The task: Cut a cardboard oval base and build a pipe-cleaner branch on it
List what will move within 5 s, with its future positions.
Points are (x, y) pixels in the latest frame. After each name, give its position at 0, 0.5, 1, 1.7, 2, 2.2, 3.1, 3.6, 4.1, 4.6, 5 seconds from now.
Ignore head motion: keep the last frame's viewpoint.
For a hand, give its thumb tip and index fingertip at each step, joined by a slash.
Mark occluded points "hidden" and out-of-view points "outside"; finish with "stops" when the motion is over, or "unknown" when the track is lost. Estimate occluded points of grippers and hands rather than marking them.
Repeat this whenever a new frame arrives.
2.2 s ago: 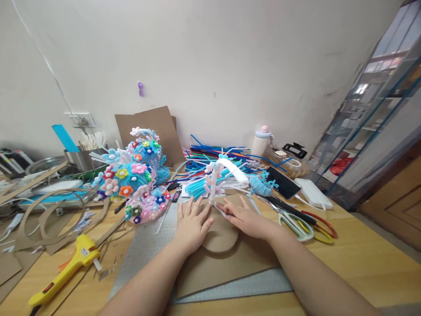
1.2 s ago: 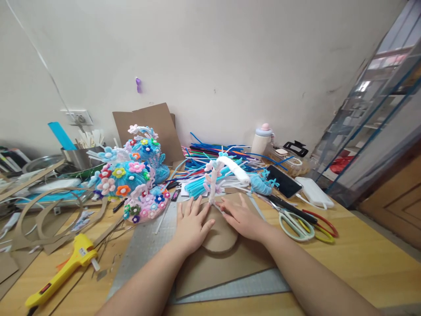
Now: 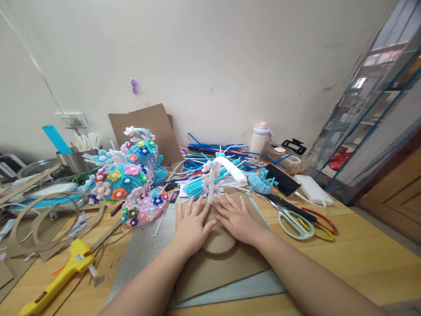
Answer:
left hand: (215, 220)/(211, 205) (214, 219)/(211, 205) (214, 218)/(211, 205) (208, 216)/(210, 205) (205, 217)/(210, 205) (204, 217)/(210, 204) (205, 218)/(210, 205) (206, 215)/(211, 205) (207, 212)/(210, 205) (202, 206)/(205, 202) (195, 202)/(198, 201)
right hand: (217, 216)/(212, 202) (219, 210)/(212, 204) (219, 209)/(212, 206) (219, 208)/(213, 206) (219, 208)/(213, 206) (219, 208)/(213, 206) (219, 209)/(212, 206) (216, 206)/(213, 207) (217, 205)/(213, 208) (226, 194)/(221, 196) (229, 192)/(224, 194)

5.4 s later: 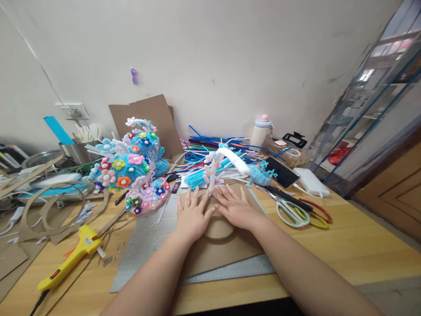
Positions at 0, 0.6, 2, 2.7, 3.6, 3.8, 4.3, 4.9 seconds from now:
left hand: (214, 208)/(210, 193) (212, 207)/(211, 195) (217, 211)/(212, 194) (216, 209)/(211, 195) (211, 203)/(211, 196) (211, 203)/(211, 196) (202, 197)/(204, 187) (195, 201)/(205, 194)
right hand: (215, 206)/(214, 190) (214, 209)/(213, 192) (215, 208)/(213, 193) (216, 206)/(214, 193) (218, 197)/(212, 197) (218, 197)/(212, 198) (225, 192)/(217, 187) (224, 192)/(220, 185)

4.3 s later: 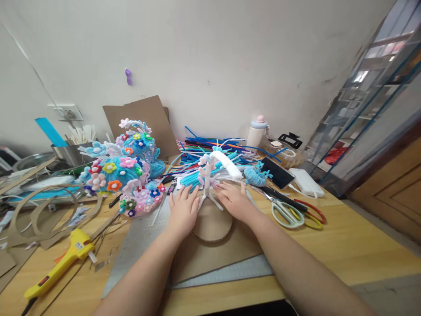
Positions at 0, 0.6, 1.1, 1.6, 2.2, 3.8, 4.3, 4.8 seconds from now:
light blue pipe cleaner: hidden hidden hidden hidden hidden hidden (252, 115) (273, 260)
left hand: (196, 199)/(199, 189) (190, 203)/(200, 196) (199, 204)/(205, 199) (202, 205)/(206, 198) (203, 205)/(206, 198) (228, 234)/(232, 235) (227, 234)/(228, 237) (216, 224)/(222, 240)

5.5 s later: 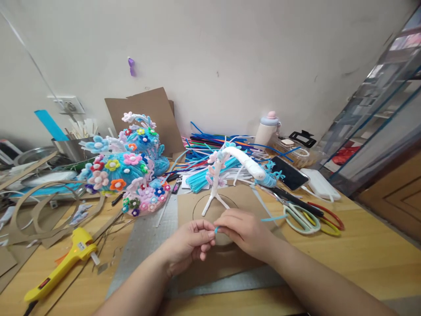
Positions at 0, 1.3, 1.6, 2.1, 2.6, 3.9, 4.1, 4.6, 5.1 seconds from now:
light blue pipe cleaner: (253, 223) (247, 232) (247, 234) (242, 244) (242, 247) (243, 234) (243, 231) stops
left hand: (220, 234)/(216, 234) (217, 231)/(214, 231) (217, 233)/(212, 237) (219, 231)/(218, 232) (219, 228)/(217, 232) (224, 264)/(218, 268) (224, 248)/(217, 251) (218, 227)/(213, 233) (218, 225)/(215, 229)
right hand: (221, 229)/(214, 230) (220, 233)/(216, 235) (218, 237)/(217, 242) (218, 232)/(220, 239) (217, 228)/(222, 237) (219, 261)/(213, 259) (219, 250)/(219, 248) (220, 232)/(221, 236) (219, 230)/(218, 232)

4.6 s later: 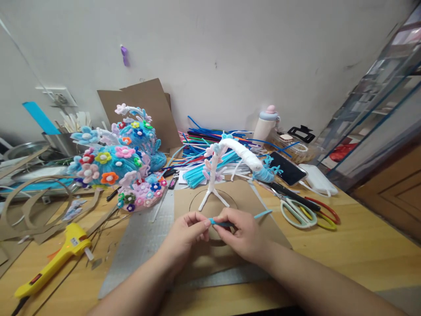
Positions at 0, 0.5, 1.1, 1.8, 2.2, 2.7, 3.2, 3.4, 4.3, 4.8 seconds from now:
light blue pipe cleaner: (239, 224) (239, 225) (240, 221) (241, 221) (242, 219) (238, 221) (242, 198) (232, 208) (234, 226) (243, 214)
left hand: (213, 222)/(208, 228) (213, 220)/(210, 224) (216, 222)/(209, 229) (212, 217)/(208, 226) (213, 220)/(209, 224) (210, 218)/(207, 223) (219, 232)/(212, 241) (221, 242)/(214, 251) (209, 216)/(207, 220) (209, 218)/(205, 221)
right hand: (215, 227)/(217, 230) (214, 225)/(213, 226) (216, 225)/(212, 225) (214, 228)/(213, 234) (217, 224)/(212, 225) (214, 227)/(211, 231) (219, 224)/(218, 230) (219, 236)/(214, 238) (210, 224)/(209, 228) (222, 234)/(219, 232)

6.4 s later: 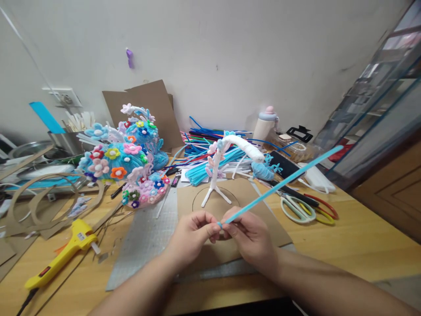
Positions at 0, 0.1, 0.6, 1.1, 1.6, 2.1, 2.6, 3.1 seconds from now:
light blue pipe cleaner: (280, 185) (272, 159) (218, 165) (216, 168) (215, 176) (187, 209) (179, 244) (201, 224)
left hand: (223, 224)/(217, 231) (223, 226)/(217, 232) (216, 222)/(216, 226) (215, 220)/(213, 225) (215, 224)/(212, 231) (213, 222)/(223, 224) (215, 218)/(215, 221) (215, 217)/(211, 220)
right hand: (224, 225)/(223, 231) (223, 226)/(223, 231) (216, 216)/(219, 223) (215, 213)/(220, 221) (214, 223)/(222, 230) (222, 230)/(225, 232) (217, 213)/(221, 218) (214, 211)/(217, 217)

